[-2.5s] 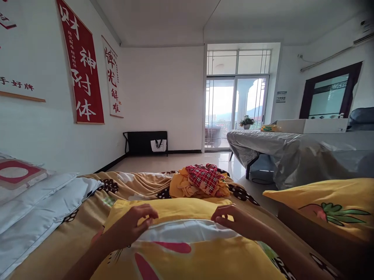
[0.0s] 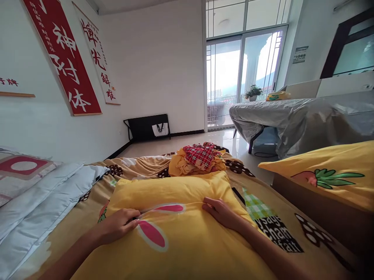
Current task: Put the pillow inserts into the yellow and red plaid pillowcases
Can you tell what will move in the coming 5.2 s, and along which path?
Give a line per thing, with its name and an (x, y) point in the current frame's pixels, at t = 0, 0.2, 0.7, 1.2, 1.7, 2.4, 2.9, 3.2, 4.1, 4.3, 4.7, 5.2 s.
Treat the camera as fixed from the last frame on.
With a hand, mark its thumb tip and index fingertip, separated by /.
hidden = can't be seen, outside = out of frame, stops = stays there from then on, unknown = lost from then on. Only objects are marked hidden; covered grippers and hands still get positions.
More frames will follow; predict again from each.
yellow rabbit-print pillowcase with pillow inside: (177, 227) (176, 228) (175, 226) (176, 224) (174, 217) (172, 215) (168, 217) (166, 217) (156, 218) (161, 218) stops
left hand: (142, 219)/(138, 229) (145, 216)/(142, 224) (141, 206)/(142, 210) (145, 210)/(143, 214) (141, 213)/(144, 213) (140, 211)/(142, 215) (127, 204)/(130, 208) (119, 215)/(124, 212) (158, 205)/(168, 205) (159, 197)/(163, 200) (160, 205)/(163, 210) (162, 212)/(164, 215)
right hand: (202, 204)/(208, 212) (200, 205)/(207, 212) (201, 206)/(206, 213) (209, 216)/(209, 214) (219, 211)/(214, 212) (211, 201)/(214, 210) (215, 202)/(219, 212) (196, 212)/(192, 210) unknown

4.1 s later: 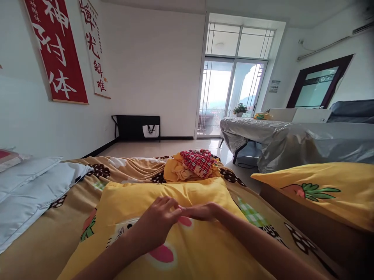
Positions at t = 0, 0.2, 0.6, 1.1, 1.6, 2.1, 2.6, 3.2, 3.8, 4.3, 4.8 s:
yellow rabbit-print pillowcase with pillow inside: (167, 232) (167, 230) (170, 230) (172, 231) (173, 228) (173, 224) (175, 227) (176, 225) (174, 223) (173, 221) (174, 219)
left hand: (169, 215)/(179, 216) (166, 206)/(170, 208) (165, 215)/(166, 220) (167, 223)/(168, 226) (192, 216)/(184, 206) (201, 208)/(203, 210) (207, 220)/(205, 226) (209, 228)/(205, 231) (213, 227)/(202, 229) (209, 230)/(200, 230) (212, 244)/(200, 240)

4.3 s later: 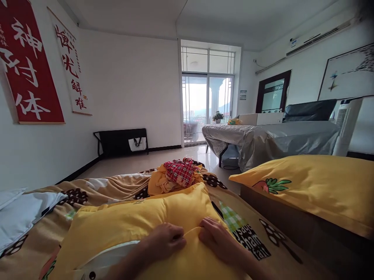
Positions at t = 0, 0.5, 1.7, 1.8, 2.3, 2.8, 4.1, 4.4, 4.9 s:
yellow rabbit-print pillowcase with pillow inside: (149, 241) (151, 239) (147, 257) (142, 258) (139, 255) (135, 241) (135, 248) (136, 251) (135, 252)
left hand: (184, 243)/(175, 245) (188, 257)/(178, 256) (88, 257)/(89, 265) (80, 252)/(87, 252) (69, 255)/(76, 257) (63, 279)/(69, 276) (65, 268)/(66, 274) (65, 264)/(67, 271) (63, 273)/outside
right hand: (199, 232)/(203, 237) (198, 239)/(200, 241) (197, 220)/(199, 228) (190, 218)/(192, 223) (99, 269)/(100, 269) outside (77, 271)/(73, 266) (78, 266)/(76, 267) outside

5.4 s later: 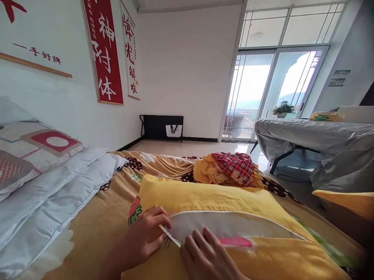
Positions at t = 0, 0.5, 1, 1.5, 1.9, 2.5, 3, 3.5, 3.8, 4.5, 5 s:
yellow rabbit-print pillowcase with pillow inside: (216, 235) (213, 232) (213, 232) (213, 230) stops
left hand: (163, 234)/(169, 233) (181, 231)/(182, 238) (180, 227)/(175, 232) (179, 219)/(175, 227) (180, 228)/(181, 235) (179, 224)/(183, 223) (184, 232)/(182, 228) (184, 232)/(181, 232) (183, 234)/(181, 230) (182, 232)/(182, 225) (182, 234)/(183, 233)
right hand: (187, 246)/(186, 254) (207, 242)/(207, 239) (225, 246)/(216, 244) (251, 239)/(245, 245) (250, 239)/(260, 253) (254, 241)/(247, 237) (252, 226)/(252, 236) (240, 223)/(239, 231) (240, 226)/(239, 233) (234, 216)/(233, 225) (234, 215)/(233, 224)

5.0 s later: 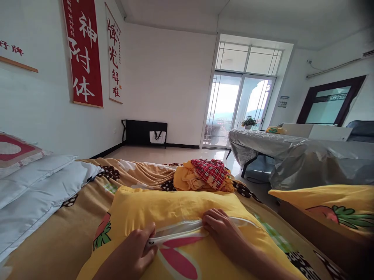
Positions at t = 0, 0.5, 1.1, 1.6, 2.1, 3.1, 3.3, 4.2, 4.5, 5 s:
left hand: (154, 246)/(155, 245) (153, 248)/(156, 239) (152, 247)/(156, 232) (154, 247)/(156, 232) (155, 235)/(157, 228) (125, 253)/(135, 247) (130, 244)/(132, 246) (134, 246)/(136, 249) (133, 250)/(136, 252) (136, 230)/(131, 239)
right hand: (205, 220)/(204, 228) (207, 232)/(203, 234) (209, 228)/(206, 237) (210, 229)/(199, 227) (207, 222)/(207, 231) (210, 230)/(211, 238) (211, 231)/(210, 239) (211, 232)/(209, 239) (211, 233)/(209, 239) (210, 230)/(208, 238)

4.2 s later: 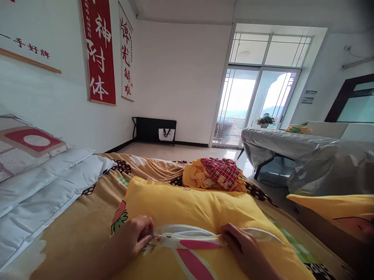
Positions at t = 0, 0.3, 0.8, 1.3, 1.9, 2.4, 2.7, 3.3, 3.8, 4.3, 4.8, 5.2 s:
yellow rabbit-print pillowcase with pillow inside: (195, 235) (195, 235) (196, 236) (196, 237) (199, 239) (199, 240) (199, 240) (200, 240) stops
left hand: (147, 236)/(149, 239) (146, 239)/(149, 241) (149, 221)/(145, 229) (147, 222)/(142, 229) (144, 219)/(139, 228) (137, 219)/(138, 223) (139, 226)/(137, 233) (141, 227)/(139, 232) (141, 227)/(138, 232) (137, 233)/(134, 237) (131, 243)/(136, 242) (134, 245)/(138, 243)
right hand: (223, 232)/(220, 238) (223, 232)/(221, 238) (222, 229)/(220, 237) (217, 231)/(202, 225) (149, 224)/(148, 226) (145, 224)/(145, 228) (145, 225)/(147, 232) (145, 226)/(148, 233) (147, 228)/(149, 235) (151, 229)/(152, 236) (162, 228)/(163, 234) (168, 231)/(170, 235)

